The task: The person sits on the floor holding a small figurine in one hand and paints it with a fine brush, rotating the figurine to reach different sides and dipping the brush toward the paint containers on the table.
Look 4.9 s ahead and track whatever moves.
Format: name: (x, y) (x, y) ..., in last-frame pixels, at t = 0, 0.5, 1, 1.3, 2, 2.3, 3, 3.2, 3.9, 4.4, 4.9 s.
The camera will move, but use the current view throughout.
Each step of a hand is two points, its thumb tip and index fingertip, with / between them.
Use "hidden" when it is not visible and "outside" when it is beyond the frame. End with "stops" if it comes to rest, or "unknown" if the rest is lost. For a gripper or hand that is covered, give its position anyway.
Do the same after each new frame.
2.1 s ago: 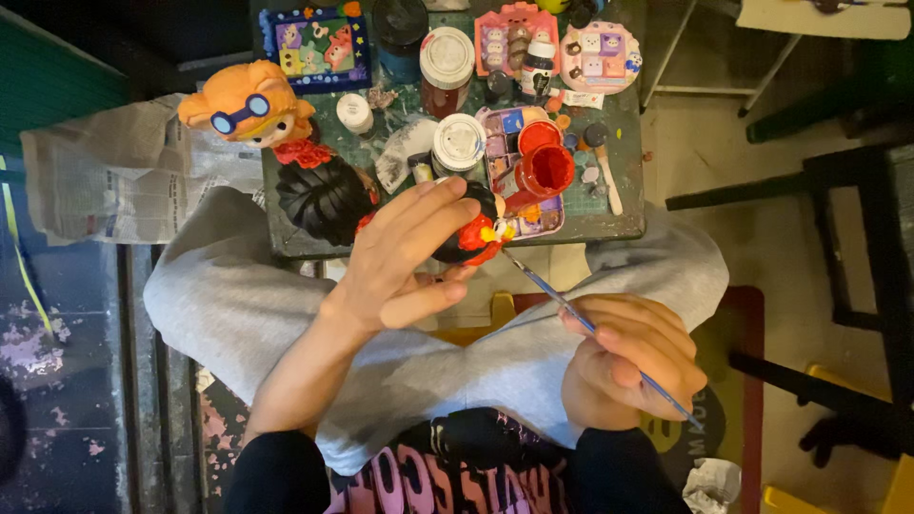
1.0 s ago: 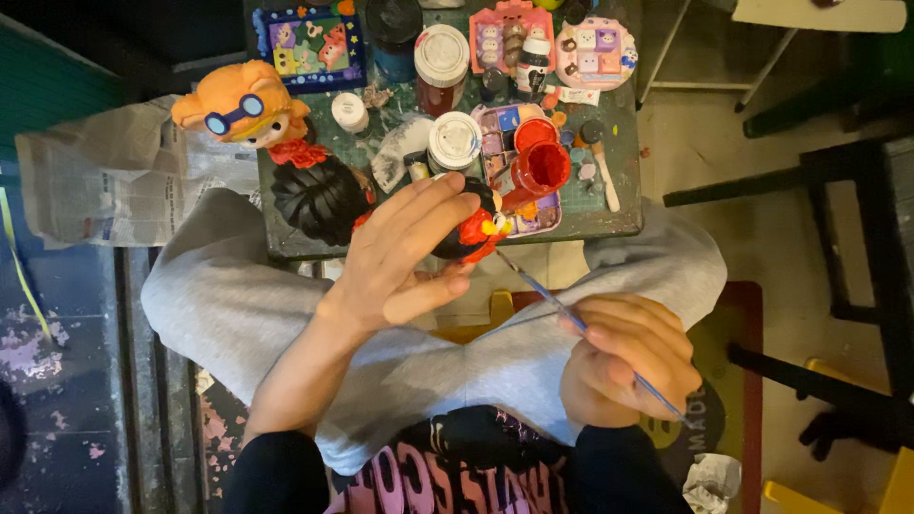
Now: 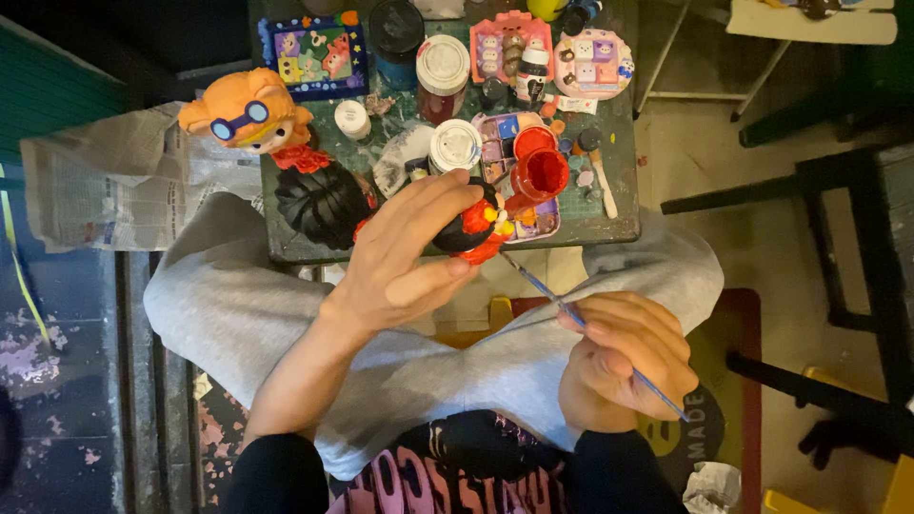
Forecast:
right hand: (619, 365)/(595, 315) (604, 370)/(589, 317) (618, 358)/(596, 310) (625, 378)/(607, 329) (609, 360)/(587, 316) (601, 349)/(584, 310) (603, 350)/(586, 311) (605, 352)/(583, 311) (616, 350)/(596, 309) (612, 347)/(583, 311) (603, 349)/(590, 309)

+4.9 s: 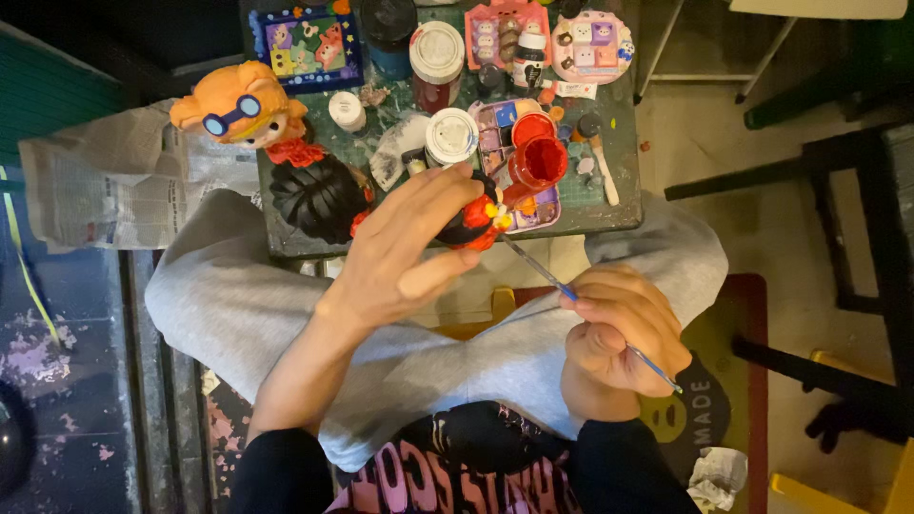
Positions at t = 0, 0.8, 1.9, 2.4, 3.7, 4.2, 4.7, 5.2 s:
right hand: (603, 338)/(590, 299) (610, 355)/(596, 309) (590, 336)/(580, 303) (601, 346)/(592, 308) (606, 348)/(593, 313) (603, 355)/(588, 313) stops

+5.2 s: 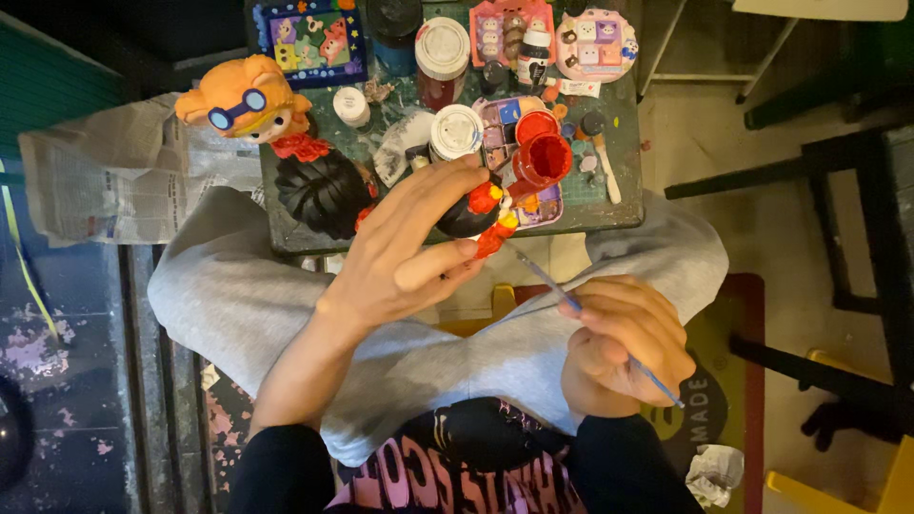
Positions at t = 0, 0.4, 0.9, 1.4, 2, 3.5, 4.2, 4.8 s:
fine blue paintbrush: (596, 324) (589, 320) (577, 325) (584, 323) (585, 324) (665, 364) (606, 366) (605, 362)
left hand: (490, 253)/(461, 239) (488, 252)/(462, 239) (488, 255)/(469, 236) (491, 255)/(479, 233) (485, 258)/(477, 233) (493, 275)/(421, 250) (493, 273)/(428, 258) (494, 269)/(433, 252)
right hand: (604, 355)/(589, 312) (596, 344)/(586, 308) (582, 346)/(569, 309) (604, 358)/(583, 317) (600, 361)/(584, 316) (733, 430)/(687, 369) (635, 433)/(601, 366) (629, 416)/(602, 349)

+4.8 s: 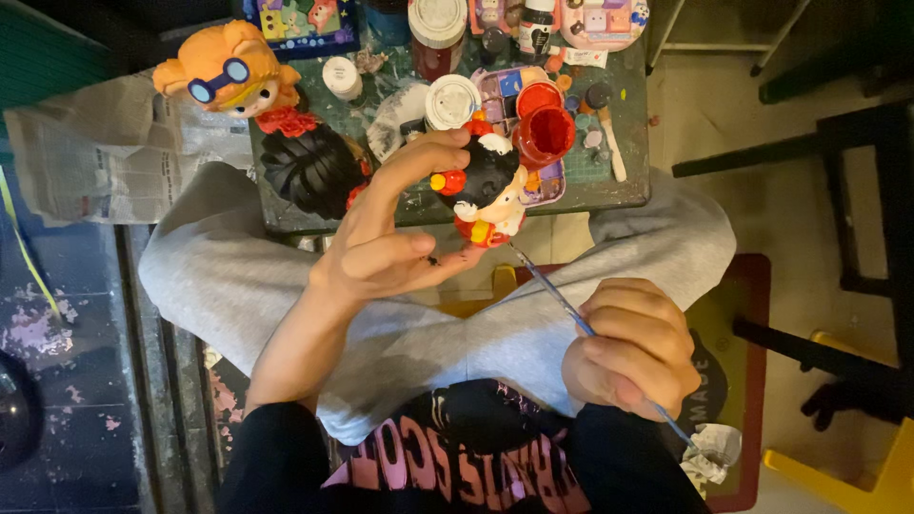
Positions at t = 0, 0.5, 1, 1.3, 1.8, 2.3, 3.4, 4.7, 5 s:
fine blue paintbrush: (603, 347) (600, 338) (603, 334) (604, 333) (599, 332) (652, 322) (616, 334) (618, 303) (628, 278)
left hand: (491, 250)/(424, 233) (492, 245)/(424, 225) (490, 242)/(429, 227) (490, 237)/(436, 225) (489, 236)/(437, 231) (491, 246)/(442, 226) (490, 251)/(458, 250) stops
right hand: (626, 403)/(601, 333) (618, 393)/(597, 329) (614, 391)/(592, 327) (625, 378)/(605, 322) (610, 378)/(593, 325) (698, 378)/(666, 321) (632, 373)/(609, 313) (645, 336)/(610, 293) (663, 292)/(630, 272)

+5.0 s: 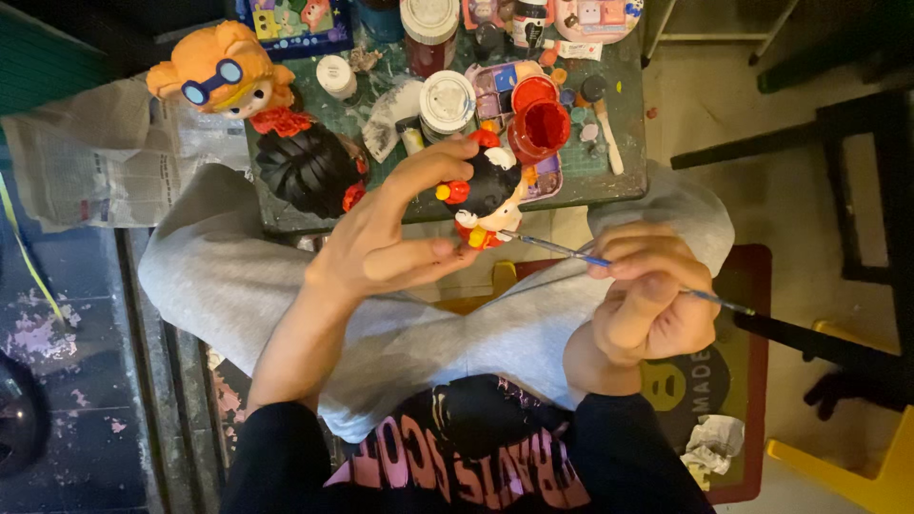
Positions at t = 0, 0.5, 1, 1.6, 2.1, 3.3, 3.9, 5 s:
small black-haired figurine with red outfit: (487, 190) (485, 191) (484, 191) (476, 194) (474, 192) (480, 191) (480, 191) (471, 167)
fine blue paintbrush: (626, 270) (627, 292) (634, 253) (609, 303) (601, 312) (628, 277) (640, 258) (707, 261)
left hand: (483, 253)/(454, 241) (483, 255)/(443, 244) (480, 249)/(454, 240) (473, 253)/(417, 254) (481, 261)/(409, 243) (484, 256)/(420, 246) (483, 256)/(423, 244) (477, 231)/(430, 213)
right hand: (660, 283)/(627, 264) (669, 319)/(631, 286) (679, 264)/(642, 247) (652, 334)/(615, 287) (630, 348)/(599, 297) (666, 280)/(635, 264) (692, 260)/(658, 254) (777, 290)/(733, 268)

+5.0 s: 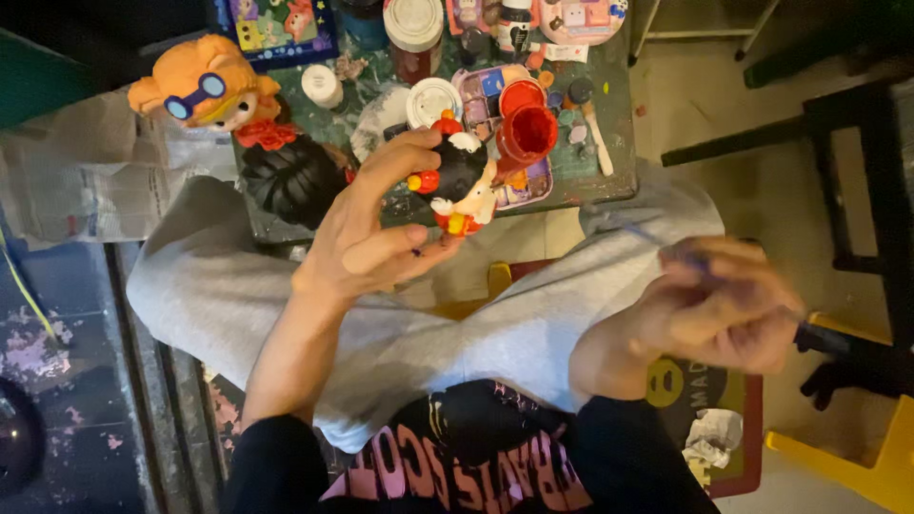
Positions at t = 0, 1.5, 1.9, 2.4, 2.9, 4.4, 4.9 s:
small black-haired figurine with red outfit: (458, 176) (464, 168) (471, 181) (456, 173) (468, 145) (488, 160) (450, 157)
fine blue paintbrush: (697, 263) (568, 164) (560, 168) (646, 144) (773, 202) (589, 126) (751, 128)
left hand: (467, 238)/(418, 224) (472, 231)/(432, 177) (473, 242)/(440, 187) (464, 232)/(416, 191) (469, 214)/(399, 198) (509, 227)/(412, 116) (471, 222)/(394, 168)
right hand: (767, 290)/(723, 269) (540, 154)/(548, 145) (528, 158)/(534, 147) (661, 128)/(642, 141) (872, 208)/(810, 183) (638, 184)/(616, 153) (851, 207)/(786, 177)

